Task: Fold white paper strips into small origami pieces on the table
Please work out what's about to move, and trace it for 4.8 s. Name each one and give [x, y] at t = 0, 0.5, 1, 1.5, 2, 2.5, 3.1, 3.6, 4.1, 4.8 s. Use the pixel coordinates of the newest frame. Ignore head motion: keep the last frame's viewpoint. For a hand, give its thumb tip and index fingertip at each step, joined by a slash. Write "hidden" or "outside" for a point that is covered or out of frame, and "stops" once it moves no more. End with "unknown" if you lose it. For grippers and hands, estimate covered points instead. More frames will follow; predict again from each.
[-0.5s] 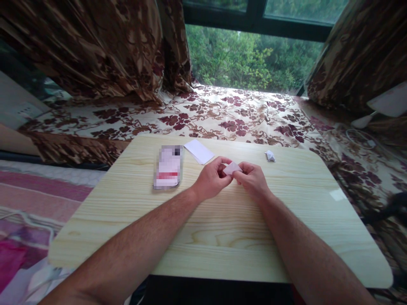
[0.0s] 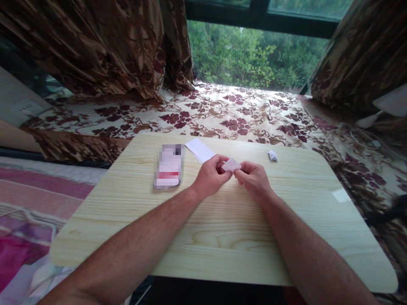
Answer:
left hand: [234, 172]/[231, 163] [233, 171]/[231, 163] [234, 172]/[232, 163] [230, 164]/[228, 161] [230, 165]/[230, 161] stops
right hand: [235, 172]/[237, 175] [235, 172]/[237, 175] [235, 172]/[238, 175] [234, 173]/[237, 176] [239, 166]/[238, 162] [234, 168]/[237, 166] [233, 170]/[234, 168] stops

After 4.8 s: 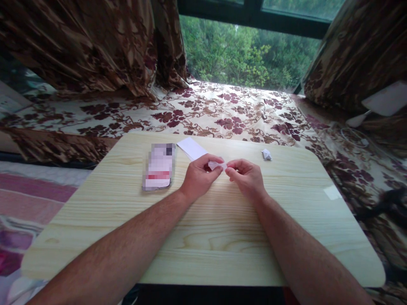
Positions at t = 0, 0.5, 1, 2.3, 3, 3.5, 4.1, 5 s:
small folded white paper: [217, 166] [217, 167] [217, 167] [218, 169] [215, 170] [216, 170] [218, 176] [216, 166]
left hand: [223, 168]/[224, 163] [224, 168]/[223, 164] [224, 168]/[223, 165] [222, 171]/[225, 166] [226, 170]/[223, 169] [227, 172]/[224, 171] [224, 174]/[223, 173] [224, 170]/[222, 158]
right hand: [227, 169]/[227, 169] [226, 171]/[226, 169] [226, 171]/[227, 165] [228, 170]/[228, 172] [228, 169]/[227, 171] [229, 170]/[226, 172] [229, 172]/[223, 177] [230, 168]/[231, 173]

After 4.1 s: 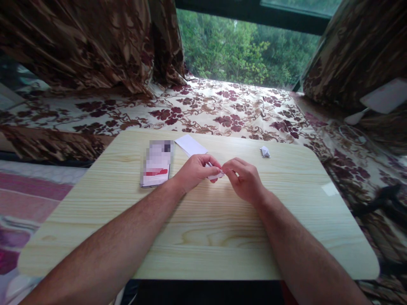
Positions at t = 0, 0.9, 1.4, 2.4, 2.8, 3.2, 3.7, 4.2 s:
small folded white paper: [216, 173] [214, 163] stops
left hand: [222, 171]/[221, 170] [221, 166]/[220, 155] [222, 168]/[223, 160] [223, 167]/[221, 168] stops
right hand: [227, 169]/[221, 174] [228, 165]/[229, 170] stops

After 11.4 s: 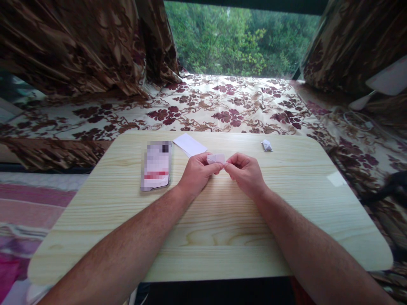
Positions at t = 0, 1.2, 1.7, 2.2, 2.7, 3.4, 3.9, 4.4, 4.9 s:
small folded white paper: [216, 159] [221, 159] [220, 156] [218, 157] [216, 158] [216, 164] [216, 166] [219, 166] [223, 172]
left hand: [223, 166]/[220, 168] [225, 168]/[223, 164] [223, 162]/[218, 159] [225, 164]/[219, 160] [224, 166]/[222, 157] [221, 160]/[219, 153] [219, 162]/[220, 160] [220, 162]/[218, 156] [224, 170]/[223, 161]
right hand: [225, 165]/[229, 169] [228, 161]/[230, 166] [228, 166]/[228, 160] [229, 164]/[227, 165] [226, 164]/[223, 164] [226, 166]/[223, 168] [227, 166]/[223, 167] [227, 164]/[225, 165] [230, 167]/[227, 168]

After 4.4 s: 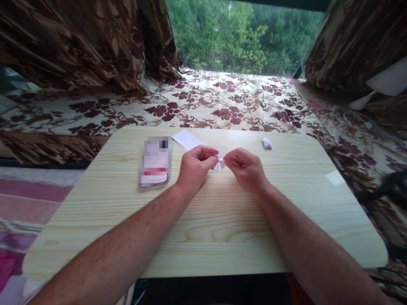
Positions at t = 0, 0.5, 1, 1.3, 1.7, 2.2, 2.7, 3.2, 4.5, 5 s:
small folded white paper: [219, 163] [223, 169] [224, 173] [226, 174] [226, 175] [226, 176] [227, 177] [228, 177] [227, 172] [227, 172]
left hand: [220, 158]/[218, 153] [224, 167]/[223, 158] [224, 171]/[222, 161] [224, 172]/[222, 162] [225, 172]/[220, 164] [225, 172]/[222, 164] [226, 173]/[223, 164] [229, 173]/[225, 163] [225, 164]/[225, 161] [225, 165]/[223, 153]
right hand: [227, 161]/[225, 162] [230, 164]/[227, 165] [232, 168]/[228, 170] [232, 169]/[229, 170] [232, 169]/[227, 169] [230, 169]/[226, 169] [230, 169]/[228, 168] [230, 170]/[230, 162] [223, 167]/[228, 165] [227, 168]/[226, 161]

